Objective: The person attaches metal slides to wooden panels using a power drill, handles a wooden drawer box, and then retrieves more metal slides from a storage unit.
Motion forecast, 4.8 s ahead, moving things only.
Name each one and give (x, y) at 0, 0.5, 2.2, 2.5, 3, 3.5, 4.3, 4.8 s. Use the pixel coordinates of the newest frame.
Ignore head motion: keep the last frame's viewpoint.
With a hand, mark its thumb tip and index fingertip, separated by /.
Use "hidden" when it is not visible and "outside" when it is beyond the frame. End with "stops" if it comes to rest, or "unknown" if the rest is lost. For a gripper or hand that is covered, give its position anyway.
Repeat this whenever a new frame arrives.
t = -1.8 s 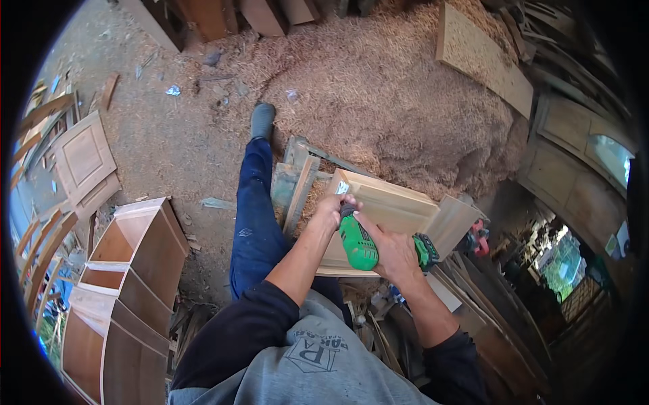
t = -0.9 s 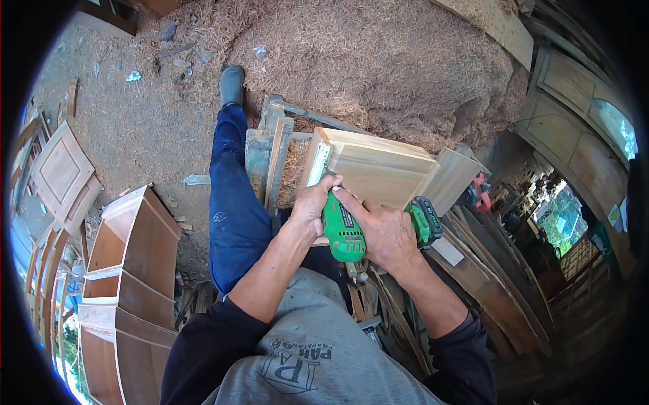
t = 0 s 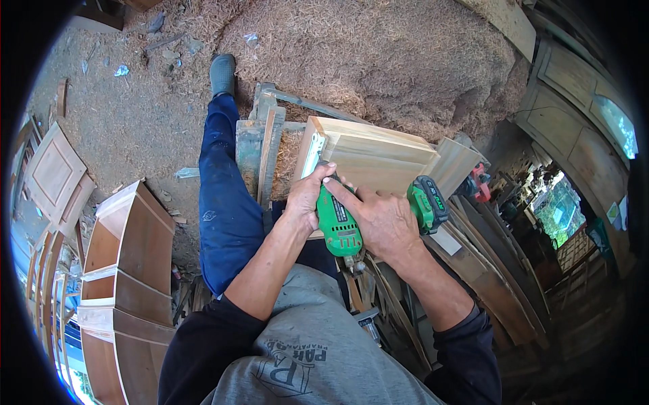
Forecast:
green cordless drill: (339, 222) (336, 223) (420, 211) (440, 194) (442, 181) (439, 186) stops
wooden drawer box: (369, 168) (367, 169) (350, 166) (346, 170) (317, 142) (339, 138) (364, 175) (364, 175)
left hand: (333, 165)/(334, 170) (331, 165)/(333, 169) (301, 170)/(289, 160) (290, 164)/(276, 155) (275, 141)/(270, 130) (306, 130)/(288, 132) (280, 215)/(279, 203) (331, 240)/(329, 236)
right hand: (354, 215)/(334, 185) (353, 209)/(333, 186) (424, 236)/(438, 215) (432, 213)/(451, 205) (442, 208)/(441, 204) (343, 277)/(352, 268) (319, 327)/(311, 326) (308, 334)/(308, 333)

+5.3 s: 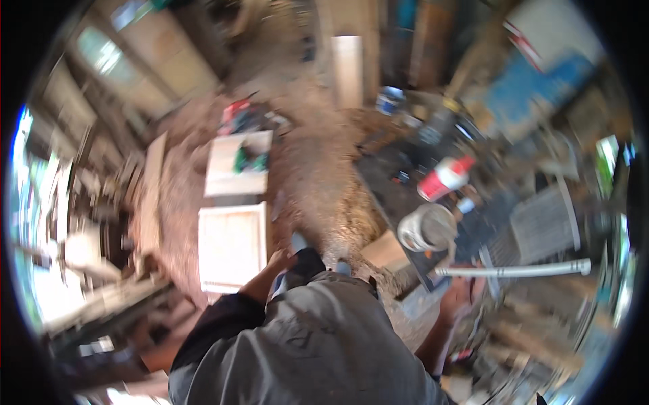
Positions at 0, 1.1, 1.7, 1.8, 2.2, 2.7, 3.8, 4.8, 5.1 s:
wooden drawer box: (233, 248) (233, 248) (242, 258) (241, 255) (241, 256) (242, 258) (233, 256) stops
white metal drawer slide: (512, 269) (201, 220) (232, 214) stops
left hand: (298, 256)/(293, 254) (204, 216)/(208, 220) (263, 209)/(262, 220) (263, 207)/(261, 217) (264, 210)/(261, 216) (262, 212)/(262, 216) (268, 209)/(274, 220) (391, 201)/(394, 201) (405, 193)/(407, 194)
right hand: (464, 275)/(473, 261) (218, 223)/(217, 219) (250, 215)/(252, 212) (249, 215)/(251, 212) (251, 217)/(254, 214) (254, 217)/(258, 214) (248, 171)/(249, 173) (244, 160)/(241, 167) (253, 155)/(251, 156)

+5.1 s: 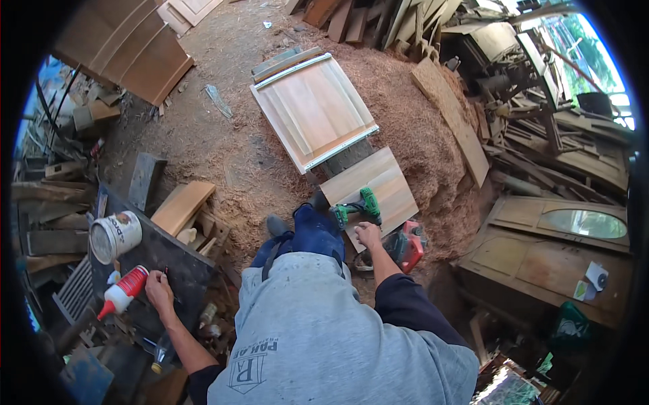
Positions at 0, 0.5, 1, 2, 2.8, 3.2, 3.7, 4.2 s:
green cordless drill: (365, 205) (366, 199) (379, 202) (360, 203) (359, 203) (354, 197) (360, 194) (359, 203)
left hand: (161, 277)/(159, 277) (165, 269)/(159, 271) (159, 282)/(159, 282) (157, 265)/(151, 261) (316, 182)/(321, 183) (314, 180)/(320, 180) (314, 177)/(320, 178) (315, 179)/(322, 183)
right hand: (354, 226)/(356, 223) (361, 197)/(369, 207) (373, 205)/(378, 208) (358, 218)/(363, 196) (360, 217)/(361, 190) (355, 214)/(355, 187) (357, 213)/(358, 186) (353, 217)/(355, 193)

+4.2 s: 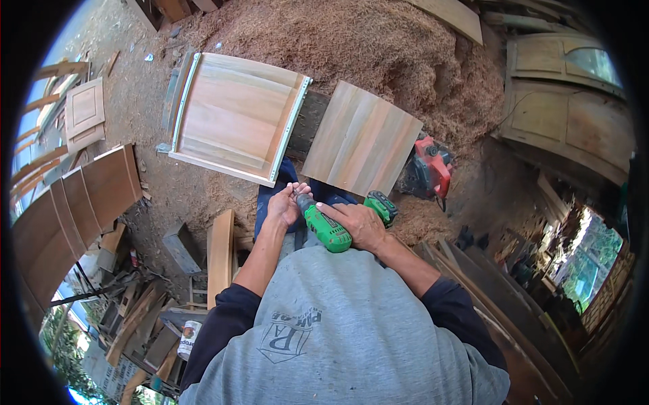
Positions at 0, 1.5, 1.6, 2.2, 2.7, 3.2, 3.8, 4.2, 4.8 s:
green cordless drill: (327, 227) (293, 195) (293, 195) (293, 195) (291, 193) stops
left hand: (289, 184)/(297, 183) (283, 175)/(289, 168) stops
right hand: (337, 226)/(322, 204) (302, 204)/(286, 176) (302, 204)/(286, 176) (302, 204)/(285, 175) (299, 201)/(284, 173) stops

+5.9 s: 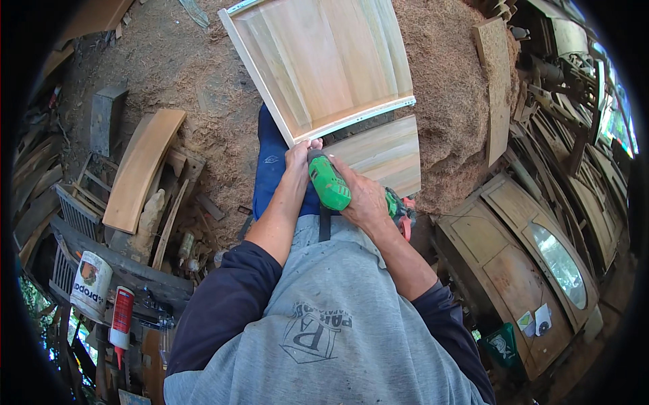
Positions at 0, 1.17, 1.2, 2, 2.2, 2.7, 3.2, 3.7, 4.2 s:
green cordless drill: (329, 182) (334, 182) (335, 183) (332, 181) (332, 181) (329, 178) (326, 184) (340, 171) (350, 165)
wooden drawer box: (318, 59) (318, 59) (318, 59) (318, 59) (318, 59) (318, 59) (318, 59) (328, 49) (331, 52)
white metal drawer slide: (357, 118) (358, 117) (359, 119) (360, 119) (361, 118) (362, 120) (362, 116) (370, 106) (375, 105)
left hand: (309, 139)/(313, 140) (308, 139)/(312, 141) (308, 139)/(312, 141) (310, 141)/(314, 141) (310, 141)/(313, 141) (308, 139)/(316, 141) (307, 142)/(323, 143) (320, 134)/(331, 134) (328, 130)/(339, 132)
right hand: (336, 195)/(337, 159) (336, 196)/(340, 159) (336, 196)/(339, 159) (340, 193)/(334, 154) (341, 192)/(333, 155) (339, 191)/(330, 152) (340, 193)/(330, 156) (354, 183)/(343, 145) (359, 178)/(353, 139)

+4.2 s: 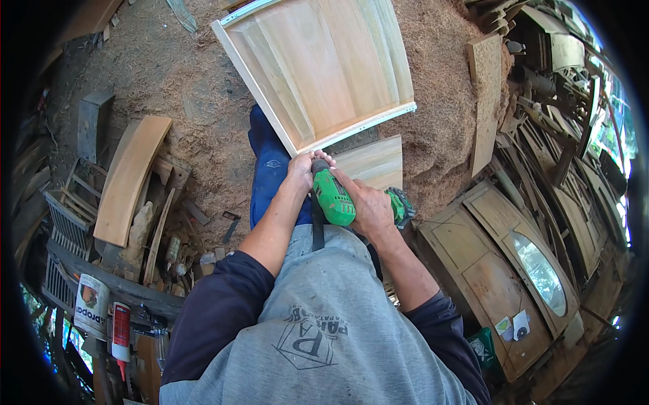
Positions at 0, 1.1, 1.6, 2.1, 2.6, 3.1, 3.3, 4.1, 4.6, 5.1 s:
green cordless drill: (333, 195) (334, 191) (333, 189) (333, 188) (334, 186) (331, 188) (329, 189) (336, 167) (361, 196) (358, 221)
wooden drawer box: (318, 71) (317, 70) (315, 70) (315, 70) (316, 70) (311, 69) (317, 54) (328, 53) (313, 60) (313, 60)
white metal drawer slide: (360, 126) (360, 125) (359, 125) (360, 125) (360, 125) (355, 127) (360, 122) (365, 114) (349, 124) (349, 124)
left hand: (313, 150)/(324, 153) (311, 151)/(321, 150) (309, 151)/(323, 150) (310, 153)/(324, 153) (311, 154)/(324, 154) (307, 153)/(320, 149) (306, 148)/(319, 145) (297, 129)/(313, 131) (302, 144)/(308, 150) (242, 284)/(240, 273)
right hand: (342, 207)/(336, 170) (348, 202)/(337, 166) (348, 194)/(336, 167) (344, 197)/(333, 163) (345, 193)/(332, 161) (345, 178)/(325, 162) (345, 177)/(328, 164) (327, 167)/(323, 166) (372, 203)/(354, 188) (369, 227)/(366, 220)

